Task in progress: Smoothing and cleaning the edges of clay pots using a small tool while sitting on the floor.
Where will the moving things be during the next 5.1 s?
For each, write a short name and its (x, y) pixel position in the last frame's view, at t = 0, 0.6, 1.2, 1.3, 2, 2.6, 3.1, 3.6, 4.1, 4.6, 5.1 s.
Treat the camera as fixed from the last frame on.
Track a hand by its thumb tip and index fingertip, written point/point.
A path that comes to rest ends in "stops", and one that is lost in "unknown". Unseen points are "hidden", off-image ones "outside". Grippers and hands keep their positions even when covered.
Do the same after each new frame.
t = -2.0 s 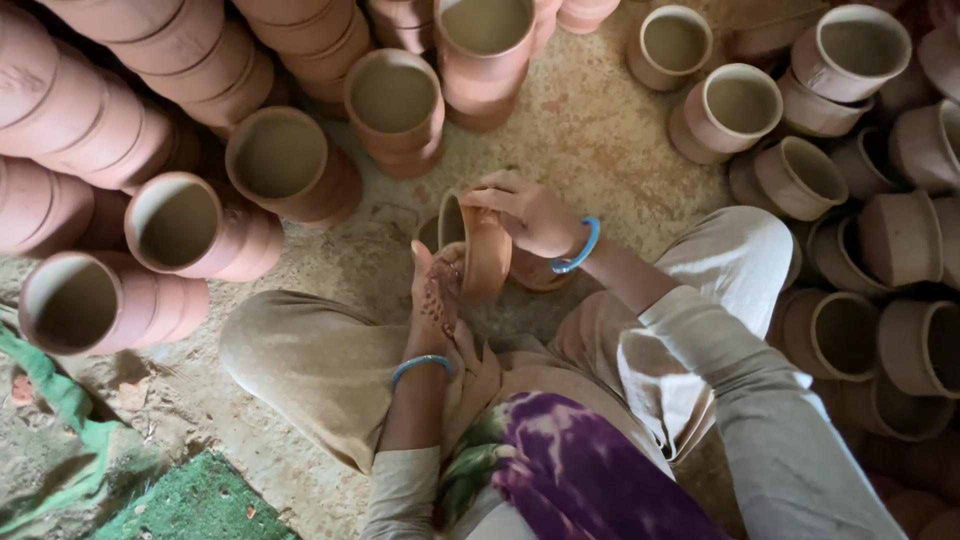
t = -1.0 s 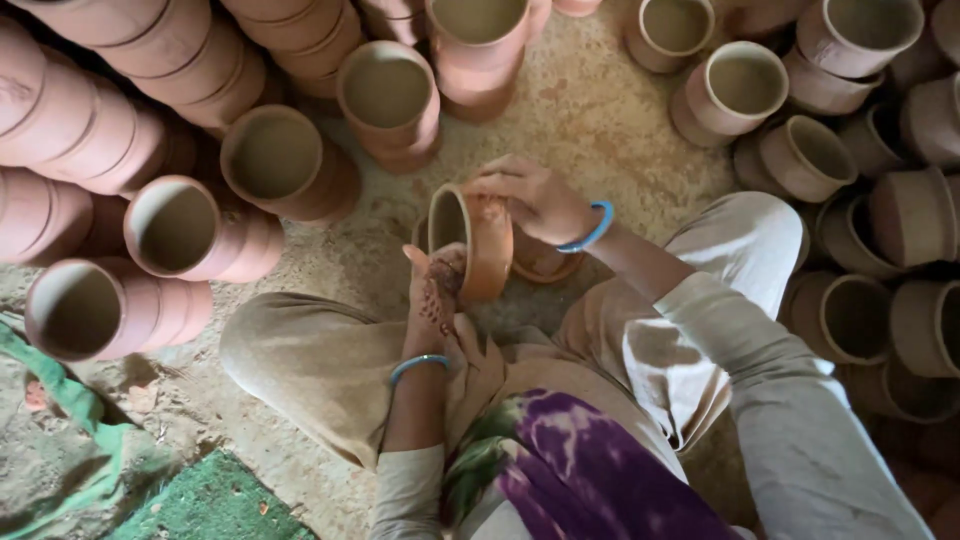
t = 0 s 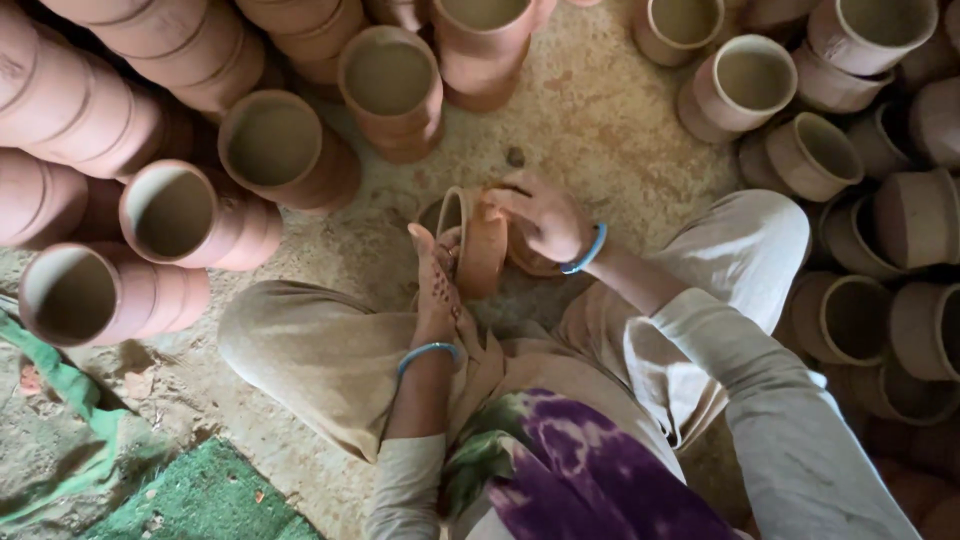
round clay pot: (473, 243) (467, 240) (469, 248) (466, 254) (474, 250) (462, 229) (465, 229) (478, 249) (471, 232) (477, 243) (426, 225)
small clay-stained sponge: (494, 204) (477, 270) (475, 284) (479, 231) (497, 197) (480, 226) (481, 198) (497, 188) (463, 273) (536, 190) (545, 184)
left hand: (412, 226)/(480, 227) (402, 224)/(473, 219) (391, 224)/(472, 218) (400, 226)/(472, 225) (399, 222)/(480, 222) (384, 233)/(459, 238) (395, 237)/(459, 243) (401, 239)/(471, 240) (388, 237)/(460, 229) (346, 254)/(433, 232) (386, 186)/(416, 179)
right hand: (517, 216)/(486, 194) (503, 272)/(474, 263) (501, 284)/(470, 280) (501, 255)/(469, 242) (508, 208)/(486, 187) (502, 239)/(468, 234) (499, 221)/(472, 205) (501, 196)/(483, 175) (484, 294)/(459, 287) (536, 197)/(523, 186) (550, 185)/(539, 181)

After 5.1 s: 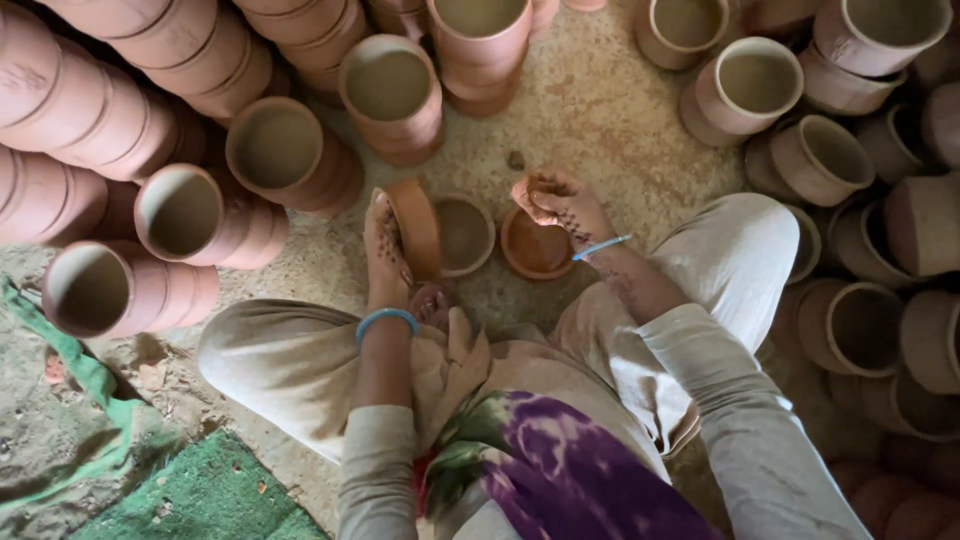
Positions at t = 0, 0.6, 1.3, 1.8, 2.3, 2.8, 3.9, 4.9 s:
round clay pot: (415, 233) (420, 190) (448, 222) (452, 230) stops
small clay-stained sponge: (530, 193) (523, 186) (512, 182) (468, 191) (429, 261) (453, 188) (491, 265) (507, 237)
left hand: (374, 196)/(404, 188) (406, 175)/(414, 171) (475, 262)/(480, 248) (370, 203)/(366, 173) (334, 219)/(337, 194) (342, 215)/(345, 188) (348, 214)/(348, 184) (358, 213)/(358, 187)
right hand: (534, 194)/(525, 190) (525, 187)/(515, 181) (514, 184)/(505, 182) (472, 186)/(463, 183) (435, 268)/(419, 257) (456, 207)/(450, 194) (494, 277)/(483, 265) (505, 239)/(499, 228)

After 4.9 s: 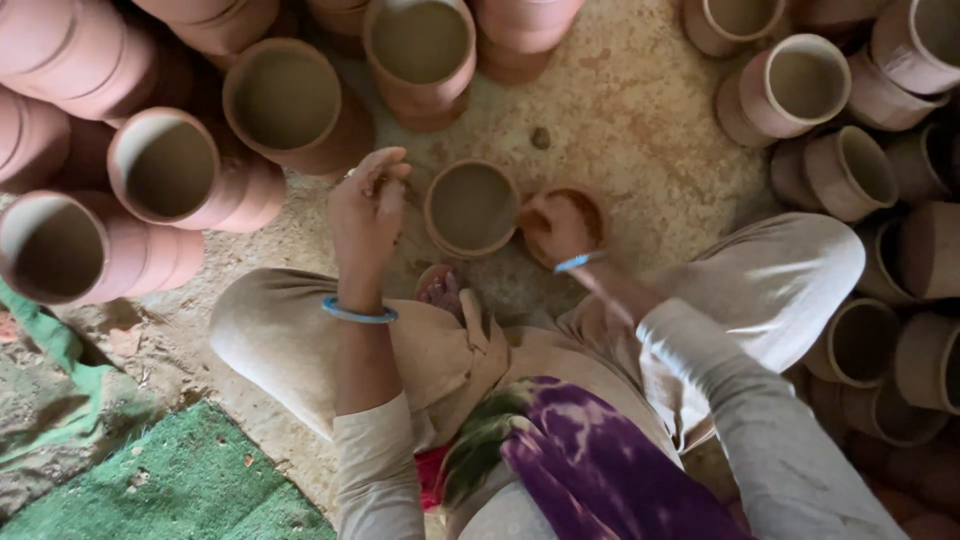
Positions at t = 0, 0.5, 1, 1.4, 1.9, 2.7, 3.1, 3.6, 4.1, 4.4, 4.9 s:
round clay pot: (473, 208) (473, 208) (473, 208) (473, 208) (477, 197) (455, 135) (414, 14) (437, 3) (425, 2) stops
small clay-stained sponge: (533, 220) (443, 170) (473, 251) (643, 121) (682, 88) (682, 86) (680, 95) (740, 63) (787, 64) (795, 75) (796, 73)
left hand: (393, 183)/(396, 154) (392, 189)/(393, 159) (404, 187)/(408, 158) (457, 214)/(462, 178) (510, 245)/(506, 228) (448, 110)/(433, 111) (448, 75)/(428, 55) (491, 73)/(473, 34) (667, 102)/(695, 57) (685, 97)/(720, 38) (670, 89)/(710, 42)
right hand: (529, 222)/(525, 210) (440, 187)/(438, 164) (494, 269)/(466, 264) (655, 139)/(639, 129) (701, 103)/(709, 69) (699, 102)/(704, 69) (697, 113)/(700, 80) (751, 104)/(755, 60) (792, 94)/(807, 59) (808, 103)/(812, 73) (814, 104)/(811, 72)

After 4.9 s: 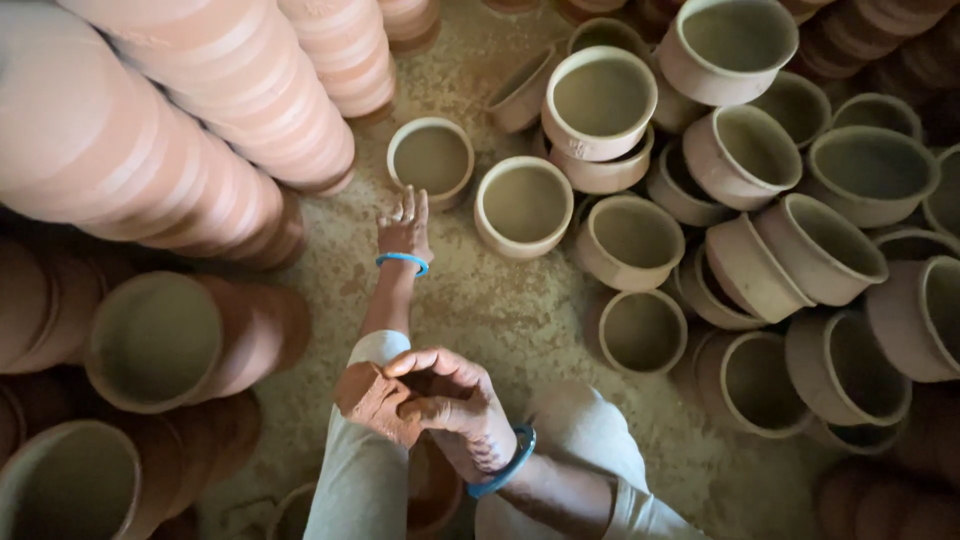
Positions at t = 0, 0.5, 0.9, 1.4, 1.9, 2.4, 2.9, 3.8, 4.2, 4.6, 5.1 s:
round clay pot: (430, 160) (413, 190) (413, 247) (355, 379) outside outside outside outside outside outside outside
small clay-stained sponge: (378, 401) (393, 376) (393, 349) (374, 320) (337, 409) (403, 409) (391, 417) (382, 411) (409, 415) (401, 449) (397, 503)
left hand: (422, 246)/(423, 192) (430, 237)/(428, 221) (418, 251)/(414, 254) (307, 401)/(333, 398) outside outside outside outside outside outside outside
right hand: (414, 417)/(403, 369) (422, 389)/(406, 343) (425, 359)/(405, 318) (397, 346)/(386, 287) (337, 419)/(326, 406) (415, 432)/(396, 411) (391, 423)/(388, 405) (372, 416)/(374, 395) (411, 435)/(399, 419) (412, 456)/(393, 456) (414, 511)/(382, 508)

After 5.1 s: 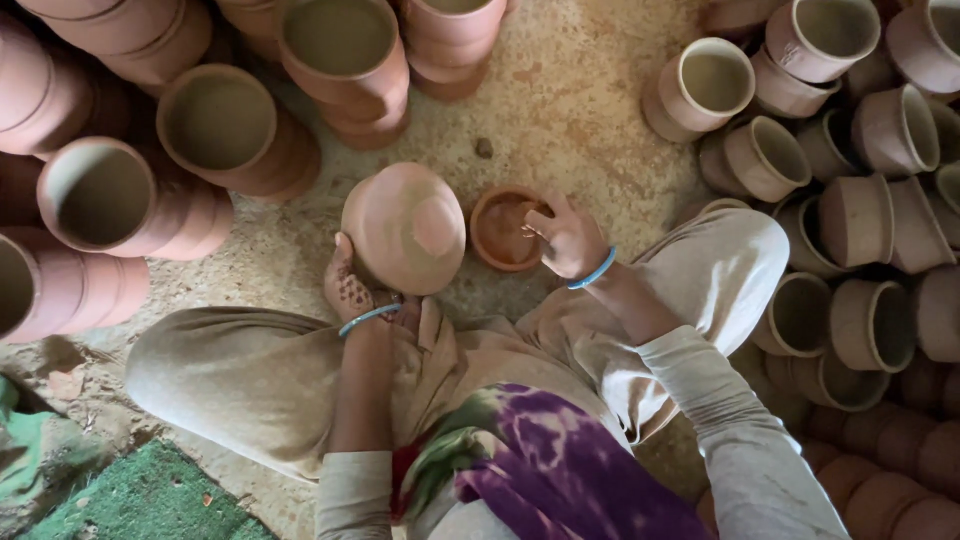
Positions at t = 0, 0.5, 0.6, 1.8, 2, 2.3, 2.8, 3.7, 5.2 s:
round clay pot: (403, 228) (423, 227) (426, 232) (404, 221) (414, 217) (413, 219) (427, 227) (428, 228) (424, 219)
small clay-stained sponge: (537, 226) (481, 228) (451, 234) (448, 266) (459, 223) (428, 286) (500, 175) (467, 172) (416, 238)
left hand: (338, 234)/(368, 217) (354, 236)/(386, 216) (359, 237)/(392, 213) (338, 245)/(365, 216) (337, 245)/(369, 214) (337, 247)/(372, 219) (356, 245)/(384, 221) (354, 244)/(384, 220) (346, 246)/(376, 221)
right hand: (542, 242)/(527, 221) (484, 241)/(485, 208) (463, 244)/(454, 212) (456, 265)/(456, 244) (458, 246)/(459, 221) (440, 292)/(435, 267) (496, 180)/(498, 154) (475, 191)/(461, 165) (422, 265)/(392, 240)

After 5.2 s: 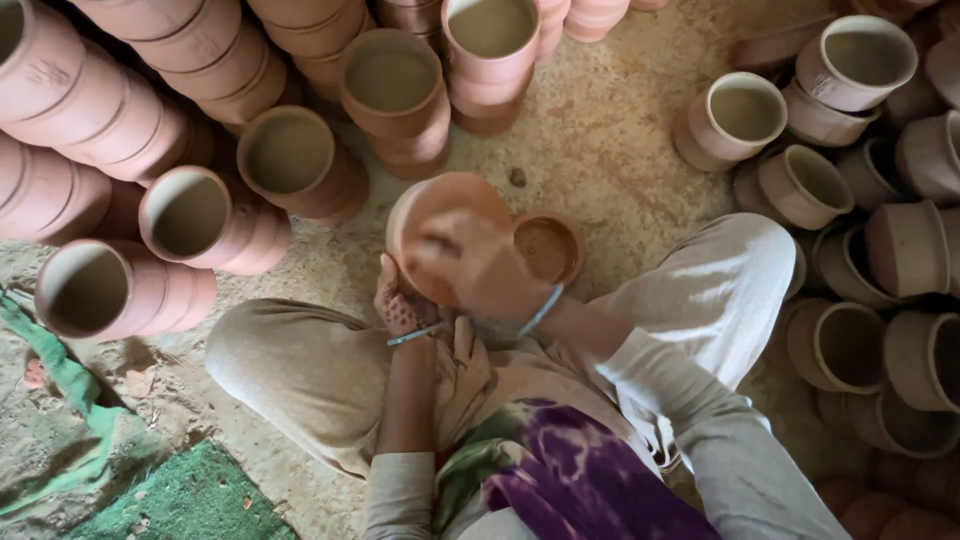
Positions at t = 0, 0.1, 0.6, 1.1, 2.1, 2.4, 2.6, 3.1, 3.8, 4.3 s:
round clay pot: (449, 237) (446, 244) (437, 242) (464, 264) (473, 258) (470, 279) (465, 248) (473, 255) stops
small clay-stained sponge: (435, 247) (451, 188) (464, 247) (480, 226) (481, 217) (474, 302) (483, 204) (487, 212) (478, 294) (475, 290)
left hand: (379, 260)/(406, 238) (378, 256)/(407, 233) (389, 254)/(426, 229) (405, 253)/(468, 242) (409, 259)/(464, 265) (399, 252)/(471, 244) (407, 259)/(469, 265) (410, 252)/(478, 262) (397, 241)/(469, 240) (398, 240)/(472, 238)
right hand: (441, 272)/(414, 248) (458, 220)/(438, 189) (465, 263)/(473, 236) (485, 236)/(486, 219) (495, 239)/(466, 215) (494, 298)/(465, 291) (499, 238)/(473, 220) (511, 238)/(477, 213) (491, 305)/(471, 296) (489, 295)/(471, 278)

